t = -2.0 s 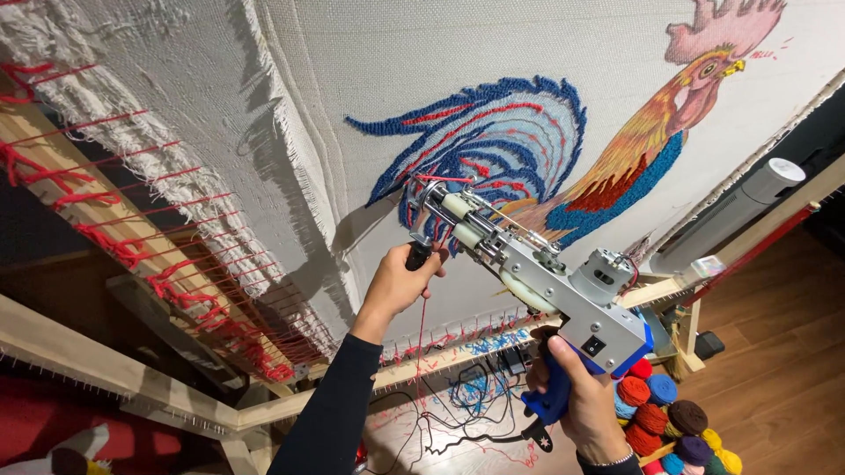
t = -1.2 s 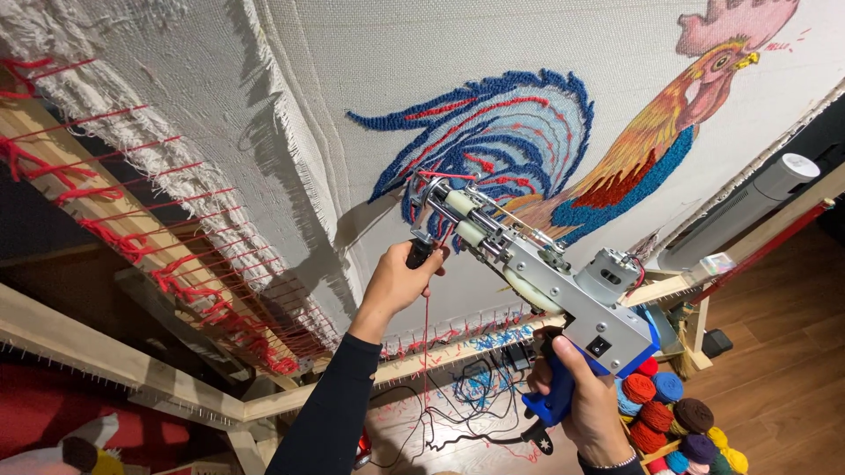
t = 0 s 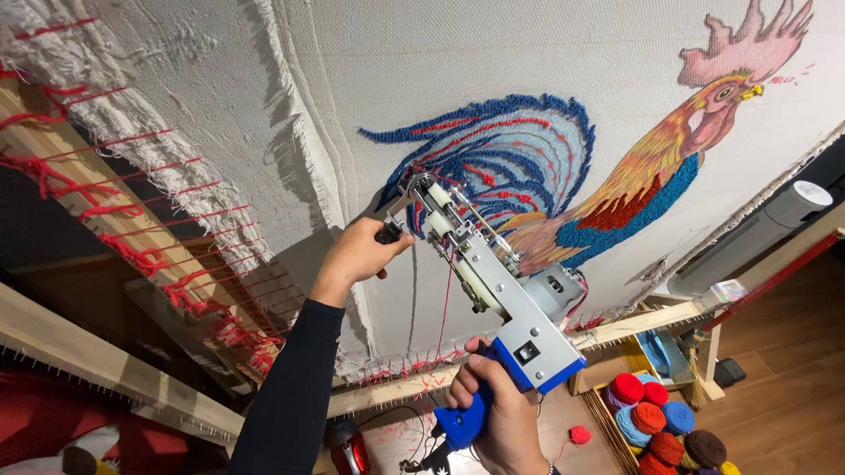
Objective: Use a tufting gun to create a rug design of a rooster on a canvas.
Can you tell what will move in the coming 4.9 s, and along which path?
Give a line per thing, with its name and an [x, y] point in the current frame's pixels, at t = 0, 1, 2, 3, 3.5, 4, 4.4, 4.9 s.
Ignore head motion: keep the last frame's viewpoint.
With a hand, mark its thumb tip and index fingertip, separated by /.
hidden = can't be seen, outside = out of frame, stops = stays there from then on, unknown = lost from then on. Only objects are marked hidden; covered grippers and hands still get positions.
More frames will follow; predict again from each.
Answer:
silver and blue tufting gun: [502, 286] [504, 288] [516, 288] [616, 305] [616, 309] [569, 298] [562, 291] [547, 277]
left hand: [414, 237]/[390, 256] [417, 237]/[398, 256] [428, 239]/[409, 257] [439, 206]/[456, 201] [463, 217]/[468, 221] [486, 266]/[481, 262] [478, 259]/[473, 262] [472, 250]/[467, 251]
right hand: [476, 358]/[468, 347] [481, 360]/[475, 346] [495, 362]/[488, 345] [624, 404]/[606, 386] [623, 407]/[606, 383] [579, 391]/[570, 383] [573, 378]/[557, 366] [548, 361]/[531, 334]

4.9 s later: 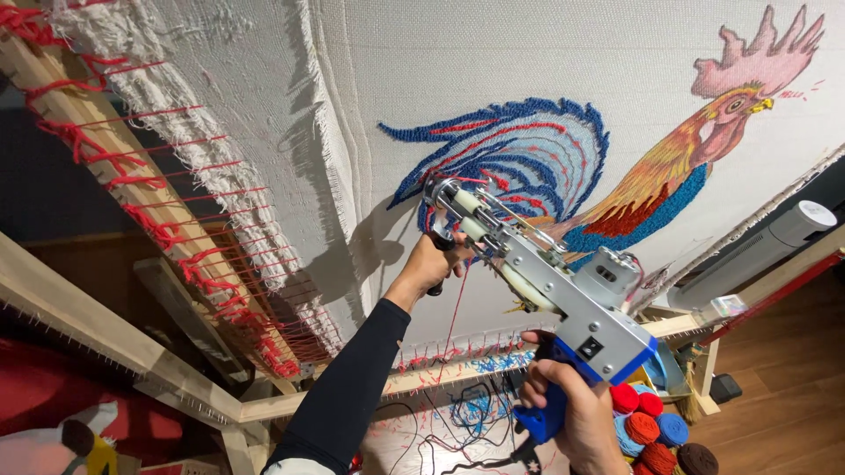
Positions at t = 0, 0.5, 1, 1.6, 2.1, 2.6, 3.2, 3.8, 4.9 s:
silver and blue tufting gun: [547, 281] [515, 272] [521, 265] [536, 271] [554, 269] [618, 287] [640, 299] [639, 308] [634, 310]
left hand: [474, 251]/[468, 251] [451, 231]/[446, 229] [453, 225]/[450, 224] [470, 224]/[462, 230] [478, 231]/[475, 216] [519, 243]/[520, 242] [441, 191]/[449, 195] [441, 175]/[437, 173] [449, 179]/[439, 171]
right hand: [543, 363]/[527, 336] [498, 348]/[492, 336] [506, 344]/[498, 330] [520, 346]/[512, 334] [547, 355]/[528, 328] [624, 388]/[599, 353] [643, 397]/[624, 360] [641, 403]/[620, 364] [640, 412]/[611, 372]

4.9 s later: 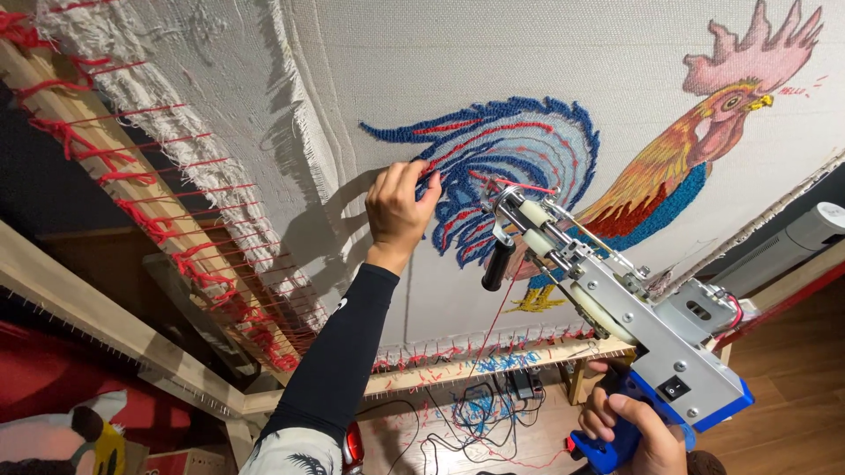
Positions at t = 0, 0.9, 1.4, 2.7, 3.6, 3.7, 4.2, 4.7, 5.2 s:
silver and blue tufting gun: [618, 302] [606, 302] [602, 307] [588, 305] [591, 303] [591, 304] [596, 307] [588, 302] [595, 301]
left hand: [435, 175]/[425, 166] [442, 183]/[429, 184] [433, 191]/[426, 190] [440, 210]/[430, 213] [435, 242]/[432, 245] [436, 237]/[432, 242] [437, 180]/[431, 178] [448, 231]/[444, 233] [436, 176]/[444, 178]
right hand: [620, 402]/[595, 364] [611, 403]/[587, 367] [606, 405]/[583, 366] [594, 400]/[572, 365] [598, 402]/[574, 365] [595, 403]/[572, 365] [600, 404]/[576, 368] [593, 399]/[571, 363] [598, 396]/[575, 362]

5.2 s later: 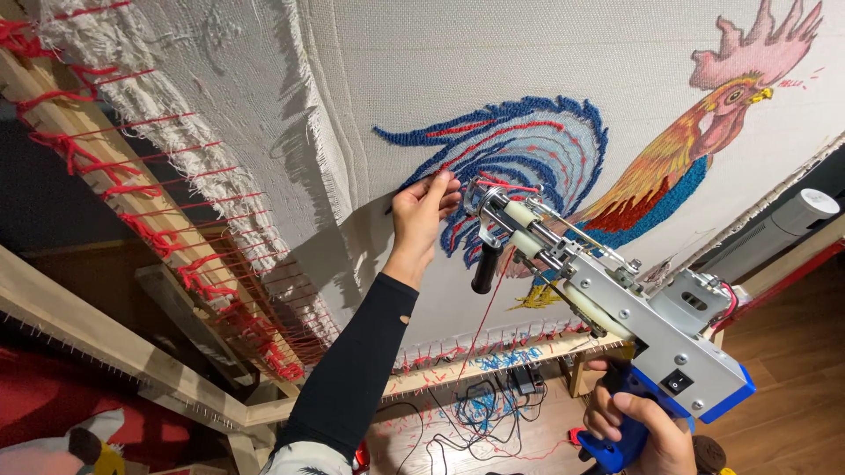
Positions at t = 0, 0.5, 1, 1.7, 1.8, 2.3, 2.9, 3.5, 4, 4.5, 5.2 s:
silver and blue tufting gun: [615, 302] [619, 300] [621, 303] [630, 308] [630, 307] [634, 308] [603, 292] [591, 277] [584, 271] [540, 256] [538, 254]
left hand: [446, 176]/[453, 178] [445, 211]/[447, 212] [451, 173]/[457, 176] [459, 198]/[460, 199] [460, 192]/[459, 194] [465, 248]/[459, 244] [503, 259]/[505, 251] [496, 250]/[497, 258] [492, 245]/[488, 255] [458, 218]/[449, 230] [455, 211]/[436, 233]
right hand: [623, 400]/[596, 365] [628, 401]/[599, 363] [630, 405]/[601, 365] [639, 409]/[611, 367] [639, 409]/[611, 366] [643, 412]/[613, 367] [616, 392]/[586, 357] [601, 371]/[575, 339] [592, 363]/[566, 333] [533, 334]/[517, 321] [525, 335]/[512, 324]

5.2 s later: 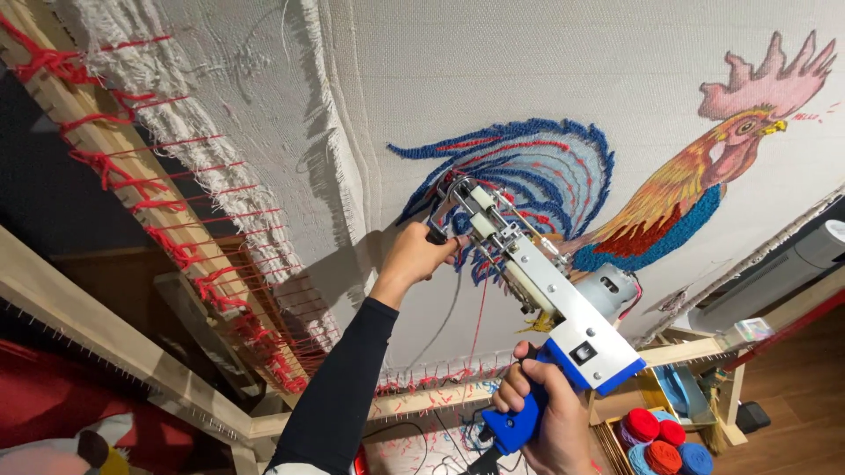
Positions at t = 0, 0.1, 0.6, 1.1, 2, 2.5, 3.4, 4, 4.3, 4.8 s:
silver and blue tufting gun: [545, 284] [545, 285] [557, 290] [621, 311] [622, 318] [599, 311] [582, 300] [547, 275] [551, 278] [555, 280]
left hand: [464, 239]/[445, 259] [467, 237]/[449, 258] [478, 245]/[462, 258] [525, 266]/[529, 262] [482, 256]/[487, 251] [509, 276]/[511, 267] [499, 265]/[496, 262] [464, 237]/[469, 235] [463, 237]/[470, 234] [482, 246]/[481, 236]
right hand: [530, 364]/[518, 353] [529, 366]/[518, 355] [550, 373]/[531, 346] [630, 411]/[598, 375] [632, 422]/[602, 382] [610, 406]/[581, 375] [585, 391]/[560, 359] [528, 357]/[516, 346] [531, 358]/[515, 341] [539, 367]/[524, 346]

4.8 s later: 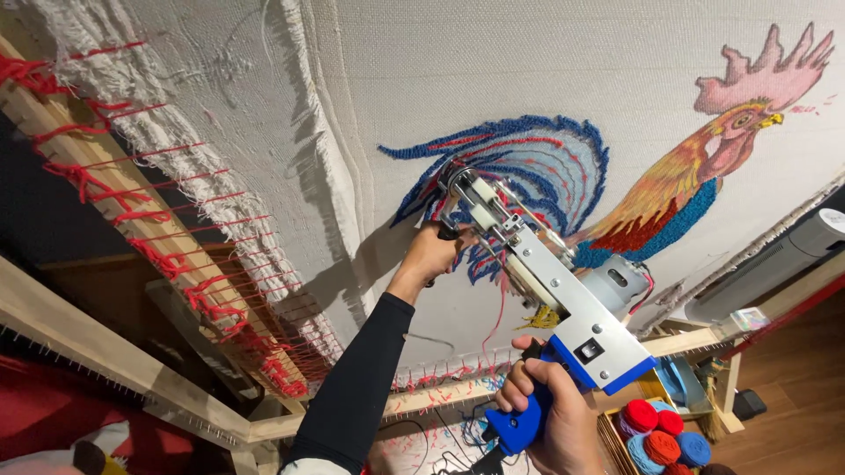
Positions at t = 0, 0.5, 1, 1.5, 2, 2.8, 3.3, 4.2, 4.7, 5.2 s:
silver and blue tufting gun: [549, 274] [594, 299] [641, 308] [657, 319] [666, 326] [648, 326] [639, 308] [616, 288] [610, 284] [609, 285]
left hand: [475, 241]/[474, 230] [509, 254]/[506, 262] [490, 227]/[505, 217] [475, 217]/[487, 223] [448, 194]/[433, 205] [483, 267]/[484, 245] [541, 286]/[538, 269] [520, 258]/[520, 266] [518, 259]/[512, 267] [516, 260]/[511, 266]
right hand: [534, 365]/[519, 343] [604, 405]/[570, 366] [647, 419]/[612, 374] [661, 429]/[626, 379] [669, 438]/[634, 387] [676, 438]/[645, 396] [676, 415]/[639, 369] [631, 390]/[598, 356] [623, 383]/[588, 348] [620, 384]/[586, 347]

